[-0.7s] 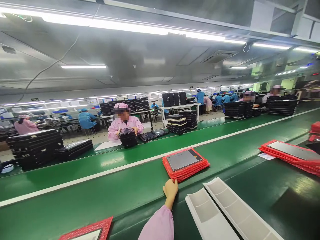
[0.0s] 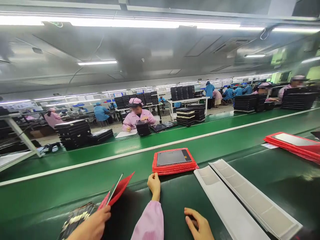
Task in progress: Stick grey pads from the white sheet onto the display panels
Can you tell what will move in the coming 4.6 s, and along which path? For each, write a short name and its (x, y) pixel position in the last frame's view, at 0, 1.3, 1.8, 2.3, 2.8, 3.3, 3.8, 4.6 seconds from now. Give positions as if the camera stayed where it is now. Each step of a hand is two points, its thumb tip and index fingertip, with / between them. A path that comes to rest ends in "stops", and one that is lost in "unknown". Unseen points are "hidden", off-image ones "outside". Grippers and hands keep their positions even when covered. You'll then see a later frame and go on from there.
stack of display panels in red bubble wrap: (174, 161) (145, 204) (185, 228) (200, 226) stops
display panel on red bubble wrap: (173, 157) (146, 192) (184, 225) (195, 221) stops
grey adhesive pad: (210, 179) (210, 179) (210, 179) (210, 179) (209, 175) (209, 172) (209, 173) (212, 180)
white backing sheet: (225, 203) (225, 203) (225, 203) (225, 203) (225, 203) (232, 203) (218, 206) (214, 201)
right hand: (188, 215)/(184, 212) (161, 195)/(163, 199) unknown

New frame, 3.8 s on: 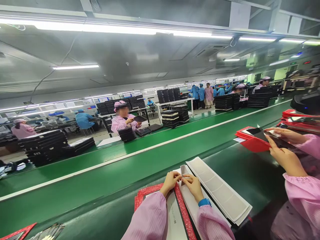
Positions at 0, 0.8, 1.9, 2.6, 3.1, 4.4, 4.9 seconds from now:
grey adhesive pad: (184, 173) (186, 179) (174, 215) outside outside stops
white backing sheet: (193, 203) (189, 199) (192, 211) stops
left hand: (183, 177)/(183, 177) (178, 177)/(175, 176) (165, 217)/(169, 215) outside outside outside outside
right hand: (183, 178)/(182, 176) (188, 177)/(189, 172) (176, 216)/(181, 207) outside/(198, 235) unknown

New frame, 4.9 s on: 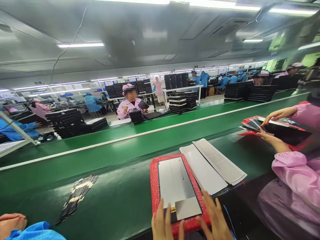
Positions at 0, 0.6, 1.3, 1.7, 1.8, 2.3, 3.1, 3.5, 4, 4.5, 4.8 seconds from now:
display panel on red bubble wrap: (177, 187) (177, 187) (139, 192) (86, 159) stops
grey adhesive pad: hidden hidden hidden hidden hidden (185, 145) (187, 146) (187, 145) (191, 143) (202, 143) (193, 170)
white backing sheet: (202, 169) (202, 169) (202, 169) (202, 169) (202, 169) (194, 162) (192, 163) (193, 163) (196, 164) (201, 166) (201, 166)
left hand: (177, 216)/(174, 204) (168, 213)/(169, 201) (120, 198)/(119, 201) (139, 175)/(137, 172) (164, 159)/(164, 157) (183, 143)/(181, 143) (187, 144)/(187, 146) (188, 145)/(187, 146) (181, 144)/(180, 144) (194, 152)/(191, 146) (192, 174)/(194, 172)
right hand: (198, 218)/(200, 197) (195, 218)/(197, 198) (202, 167)/(200, 161) (269, 123)/(247, 121) (262, 125)/(242, 123) (190, 142)/(190, 140) (188, 143)/(185, 145) (187, 143)/(185, 145) (194, 140)/(193, 142) (204, 145)/(204, 145) (194, 170)/(194, 170)

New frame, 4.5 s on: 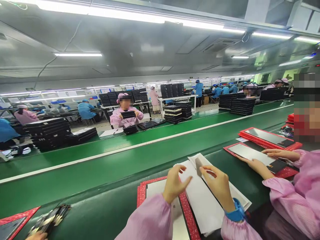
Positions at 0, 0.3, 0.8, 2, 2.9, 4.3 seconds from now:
grey adhesive pad: (198, 167) (188, 206) (182, 220) outside outside outside
left hand: (190, 177)/(186, 170) (187, 213)/(189, 210) (169, 226)/(172, 223) outside outside/(158, 235) outside/(159, 234)
right hand: (201, 169)/(201, 169) (190, 207)/(189, 206) (189, 217)/(192, 205) outside outside/(192, 227) outside/(190, 239)

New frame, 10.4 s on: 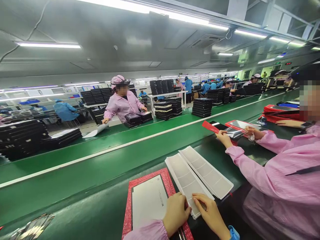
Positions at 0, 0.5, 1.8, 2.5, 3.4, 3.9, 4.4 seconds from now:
grey adhesive pad: (197, 201) (197, 201) (195, 205) (195, 205) (219, 174) (184, 215) outside
left hand: (190, 208)/(188, 207) (193, 201)/(192, 204) (193, 200)/(195, 205) (192, 202)/(196, 208) (190, 203)/(190, 206) (185, 223)/(183, 217) outside
right hand: (195, 200)/(191, 199) (195, 200)/(192, 203) (195, 201)/(193, 207) (195, 201)/(194, 209) (222, 170)/(224, 174) (186, 230)/(181, 222) (180, 228)/(179, 214)

